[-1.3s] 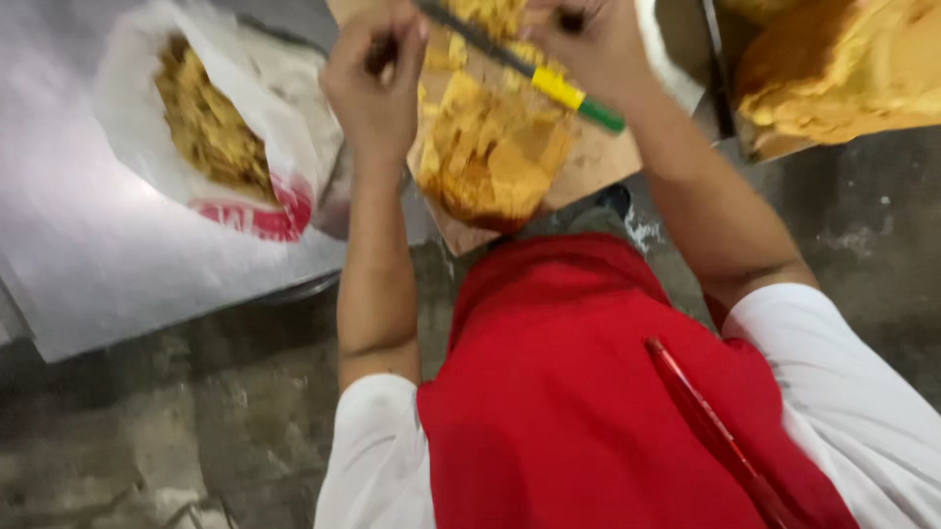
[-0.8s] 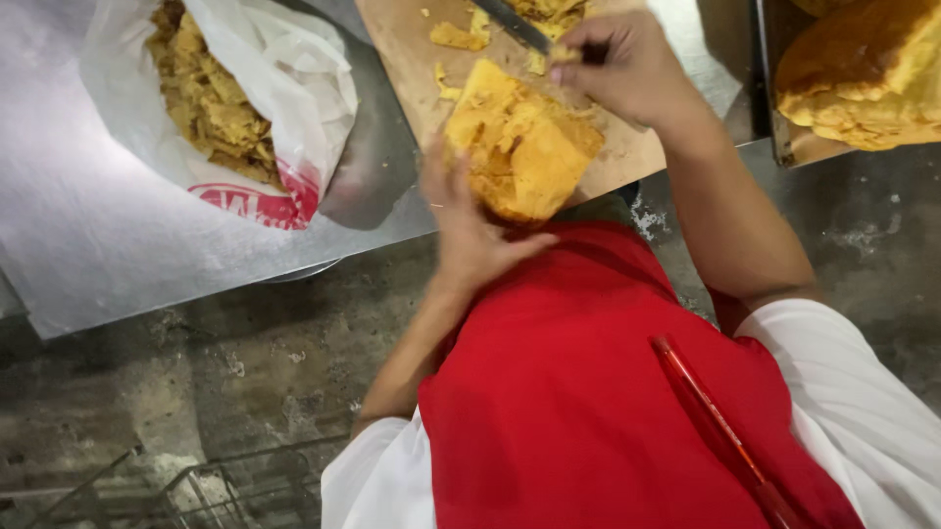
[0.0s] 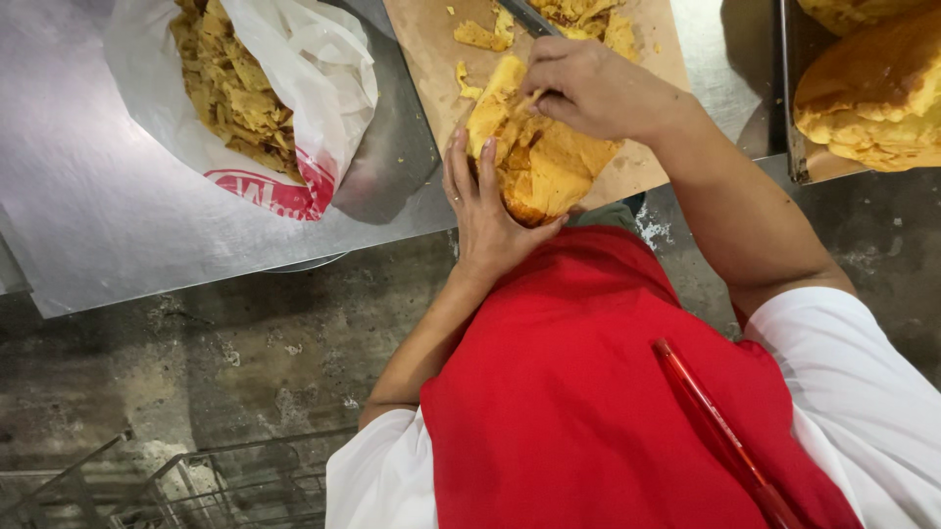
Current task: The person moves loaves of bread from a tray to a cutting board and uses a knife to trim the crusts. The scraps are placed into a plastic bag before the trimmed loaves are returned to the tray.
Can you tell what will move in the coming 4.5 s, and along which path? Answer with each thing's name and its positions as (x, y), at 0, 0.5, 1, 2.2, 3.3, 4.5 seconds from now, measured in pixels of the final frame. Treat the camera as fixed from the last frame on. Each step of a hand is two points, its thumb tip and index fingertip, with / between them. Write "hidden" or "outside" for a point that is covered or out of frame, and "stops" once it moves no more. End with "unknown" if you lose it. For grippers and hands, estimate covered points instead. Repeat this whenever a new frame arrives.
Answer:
small yellow bread loaf: (537, 150) (535, 142) (513, 143) (524, 135) outside outside
left hand: (563, 214)/(485, 140) (555, 214)/(483, 142) (519, 205)/(437, 139) (428, 152)/(492, 148) (890, 129)/(903, 46) (863, 152)/(906, 60)

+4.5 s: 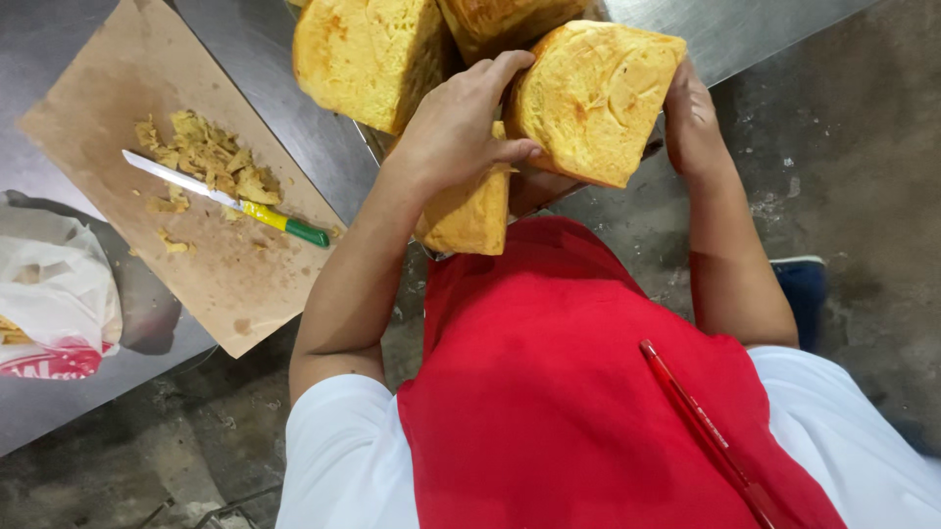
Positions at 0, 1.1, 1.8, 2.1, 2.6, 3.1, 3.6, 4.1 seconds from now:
knife with yellow and green handle: (238, 204) (238, 204) (238, 204) (238, 204) (238, 204) (307, 169) (296, 178) (329, 172)
small yellow bread loaf: (595, 100) (605, 179) (605, 179) (605, 179) (605, 179) hidden hidden hidden
large golden bread loaf: (507, 19) (536, 15) (545, 38) (380, 101) (126, 364) (118, 383) (63, 435) (189, 310)
small pile of crust scraps: (210, 157) (210, 157) (210, 157) (210, 157) (210, 157) (210, 157) (217, 209) (242, 210)
left hand: (538, 154)/(527, 57) (467, 65)/outside outside (327, 72)/outside (197, 331)/(189, 268) (211, 358)/(161, 328) (121, 380)/(107, 319) (218, 307)/(233, 264)
right hand: (679, 69)/(642, 53) (595, 39)/outside unknown

